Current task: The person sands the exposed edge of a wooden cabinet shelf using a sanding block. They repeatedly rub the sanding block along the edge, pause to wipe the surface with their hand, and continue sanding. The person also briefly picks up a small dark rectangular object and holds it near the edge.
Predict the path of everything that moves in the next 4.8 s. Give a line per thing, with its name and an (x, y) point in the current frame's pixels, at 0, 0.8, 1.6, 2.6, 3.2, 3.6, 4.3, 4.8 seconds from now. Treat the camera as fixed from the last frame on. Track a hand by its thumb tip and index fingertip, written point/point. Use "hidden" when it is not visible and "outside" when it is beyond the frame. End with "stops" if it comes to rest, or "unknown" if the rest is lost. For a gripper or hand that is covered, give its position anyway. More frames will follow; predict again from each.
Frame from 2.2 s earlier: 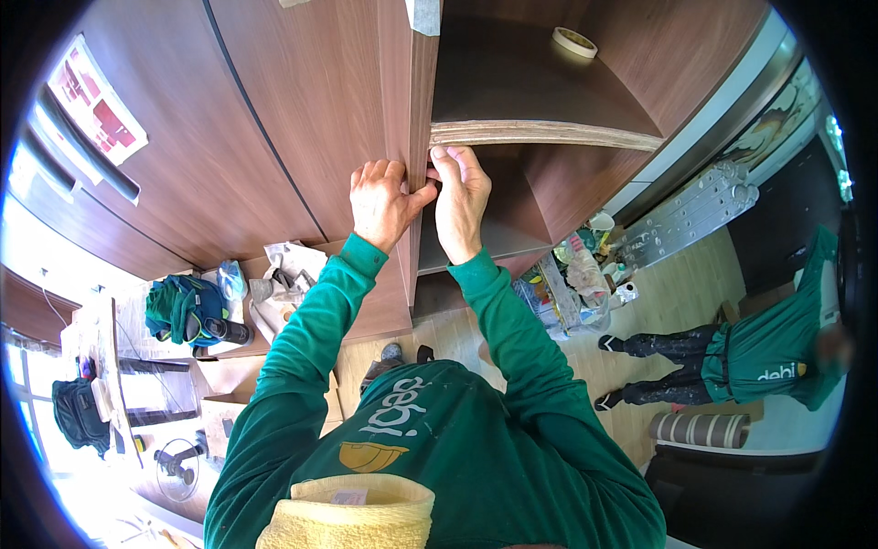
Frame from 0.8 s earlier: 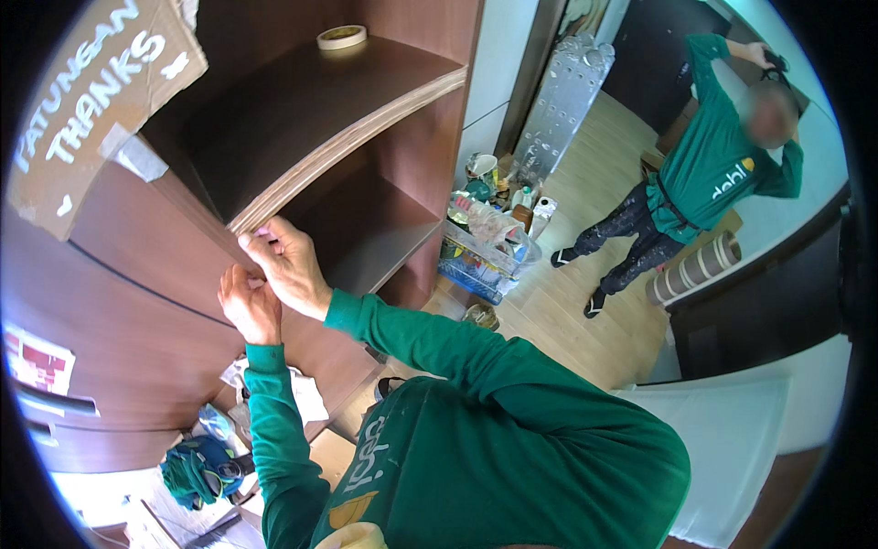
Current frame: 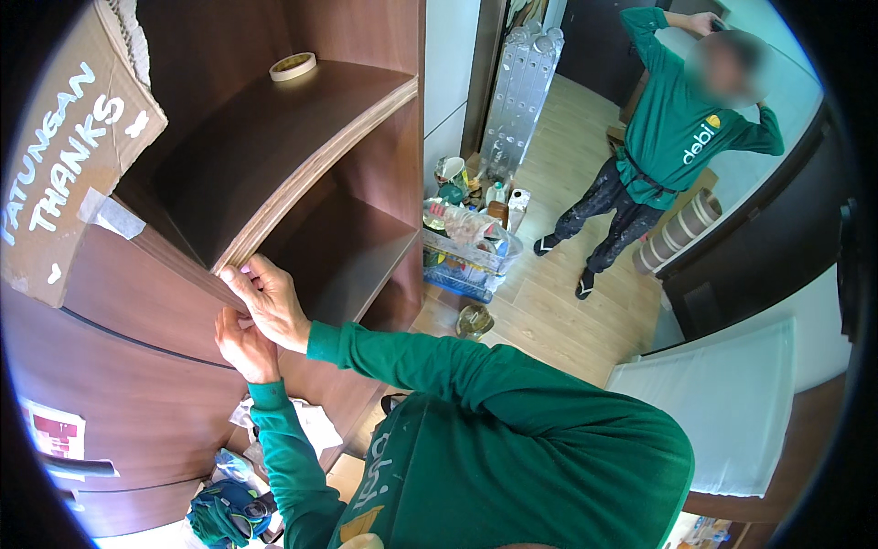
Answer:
left hand: (260, 305)/(248, 317) (260, 307)/(251, 315) (281, 293)/(259, 314) (286, 295)/(261, 314) (285, 293)/(261, 315) (286, 293)/(260, 314) (289, 288)/(263, 311) (295, 290)/(266, 312)
right hand: (225, 276)/(228, 270) (231, 277)/(238, 275) (247, 271)/(248, 260) (249, 269)/(254, 265) (241, 269)/(256, 257) (250, 271)/(247, 242) (279, 227)/(272, 193) (270, 251)/(250, 224)

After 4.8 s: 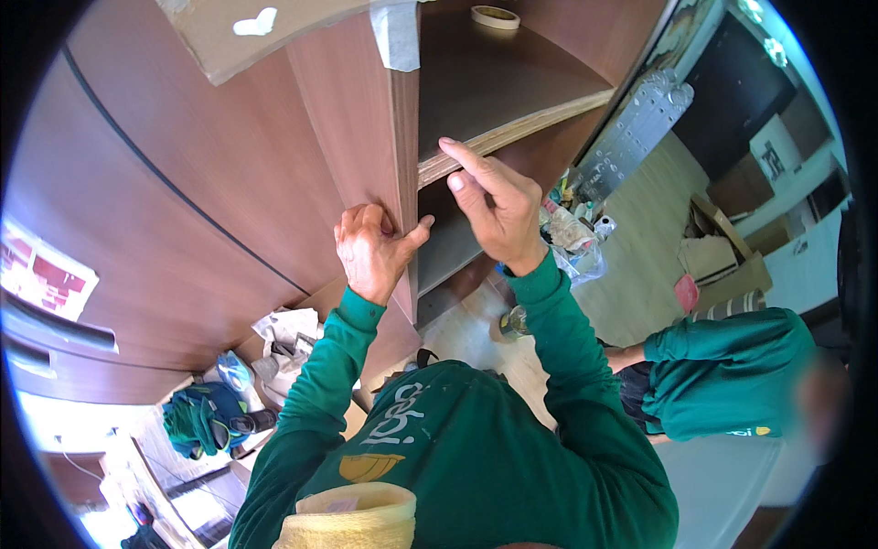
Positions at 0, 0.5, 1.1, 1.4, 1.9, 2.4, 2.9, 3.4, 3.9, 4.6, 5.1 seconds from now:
left hand: (427, 226)/(386, 235) (430, 229)/(385, 238) (441, 261)/(412, 246) (487, 245)/(467, 206) (489, 175)/(477, 123) (460, 148)/(462, 131) (451, 155)/(453, 136) (481, 163)/(488, 151) (410, 380)/(402, 386) (438, 495)/(444, 497) (406, 510)/(413, 507)
right hand: (458, 179)/(451, 143) (469, 174)/(457, 143) (466, 175)/(462, 142) (546, 124)/(555, 99) (573, 116)/(585, 94) (532, 142)/(567, 104) (540, 144)/(566, 103) (556, 87)/(550, 67) (448, 158)/(434, 117) (403, 113)/(425, 87) (421, 111)/(443, 89)

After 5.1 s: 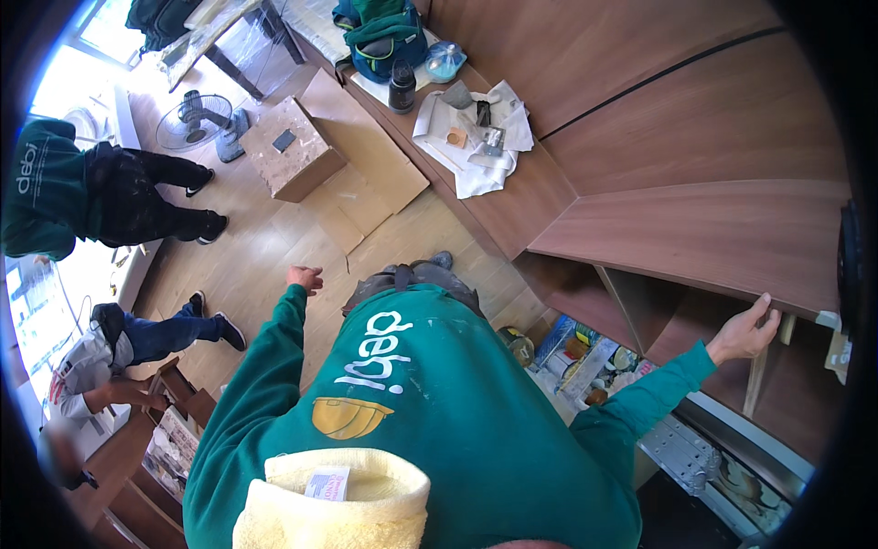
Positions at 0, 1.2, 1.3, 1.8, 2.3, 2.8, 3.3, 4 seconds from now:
gray sandpaper sheet: (486, 156) (486, 156) (486, 156) (487, 164) (496, 150) (499, 160) (660, 292) (739, 317)
left hand: (319, 266)/(321, 272) (335, 237)/(326, 237) (337, 241)/(326, 242) (285, 293)/(278, 307) (293, 317)/(288, 332) (466, 167)/(468, 169) (619, 272)/(647, 264) (719, 286)/(713, 256)
right hand: (767, 293)/(771, 304) (479, 196)/(488, 189) (475, 196)/(483, 189) (485, 176)/(483, 180) (494, 157)/(497, 159) (504, 185)/(500, 186) (656, 270)/(658, 262) (757, 310)/(749, 300)

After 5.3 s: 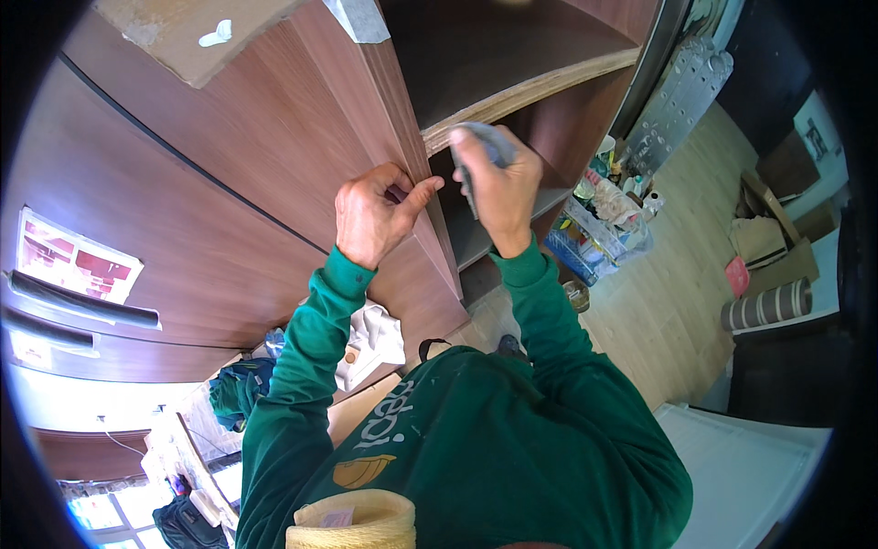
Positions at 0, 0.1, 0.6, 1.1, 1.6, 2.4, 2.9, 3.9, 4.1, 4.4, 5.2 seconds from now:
gray sandpaper sheet: (483, 151) (487, 148) (479, 145) (467, 152) (463, 152) (467, 166) (468, 166) (511, 207) (494, 194) (489, 203) (456, 156)
left hand: (436, 186)/(403, 196) (437, 186)/(404, 196) (437, 187)/(404, 197) (435, 189)/(405, 197) (433, 189)/(405, 197) (435, 189)/(407, 197) (433, 190)/(407, 198) (430, 151)/(404, 184) (424, 160)/(403, 184) (427, 153)/(401, 170) (444, 201)/(412, 204)
right hand: (454, 129)/(452, 134) (457, 128)/(455, 135) (444, 128)/(452, 134) (431, 137)/(445, 141) (425, 136)/(443, 141) (431, 152)/(453, 161) (430, 149)/(454, 159) (491, 207)/(500, 193) (480, 201)/(488, 178) (478, 206)/(482, 184) (448, 160)/(455, 154)

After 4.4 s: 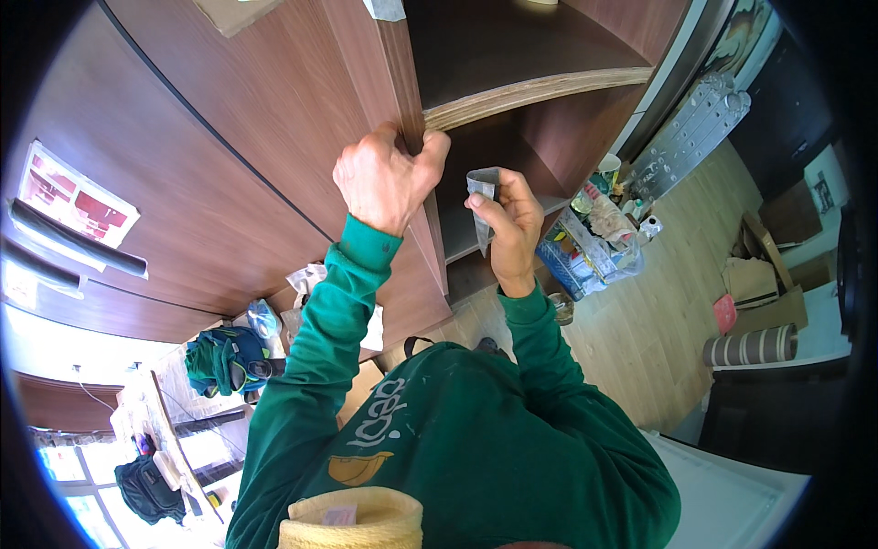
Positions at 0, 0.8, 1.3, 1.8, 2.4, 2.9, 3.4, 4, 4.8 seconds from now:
gray sandpaper sheet: (483, 195) (457, 146) (452, 150) (453, 150) (451, 139) (467, 154) (470, 145) (487, 162) (474, 143)
left hand: (428, 137)/(402, 150) (440, 188)/(409, 187) (433, 192)/(411, 193) (433, 194)/(410, 193) (434, 194)/(411, 193) (441, 193)/(407, 197) stops
right hand: (471, 195)/(478, 174) (448, 146)/(456, 142) (438, 141)/(451, 135) (438, 137)/(450, 132) (438, 131)/(449, 127) (454, 151)/(464, 148) (448, 136)/(456, 139) (470, 143)/(482, 146) (450, 138)/(469, 126)

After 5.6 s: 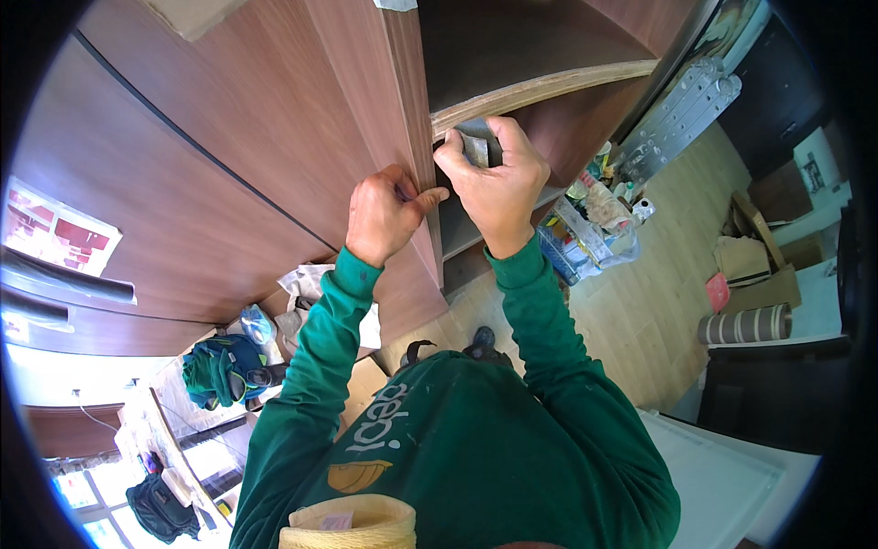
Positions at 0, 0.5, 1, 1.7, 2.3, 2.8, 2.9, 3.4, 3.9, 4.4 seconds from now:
gray sandpaper sheet: (475, 145) (450, 302) (409, 370) (322, 345) (327, 314) stops
dark rectangular sanding block: hidden (305, 465) (305, 465) (305, 465) (305, 465) (305, 465) (305, 465) (305, 465) (310, 460) (332, 465)
left hand: (441, 197)/(403, 204) (428, 255)/(432, 267) (415, 372)/(410, 375) (324, 342)/(323, 345) (384, 402)/(386, 410) (399, 483)/(402, 489) (393, 484)/(396, 490) (327, 471)/(325, 472) (327, 461)/(317, 466) (348, 461)/(350, 457)
right hand: (450, 137)/(475, 129) (451, 262)/(441, 261) (401, 347)/(396, 345) (472, 376)/(477, 376) (438, 372)/(444, 372) (471, 346)/(473, 344) (475, 342)/(478, 340) (438, 426)/(441, 423) (432, 461)/(438, 457) (384, 452)/(388, 449)

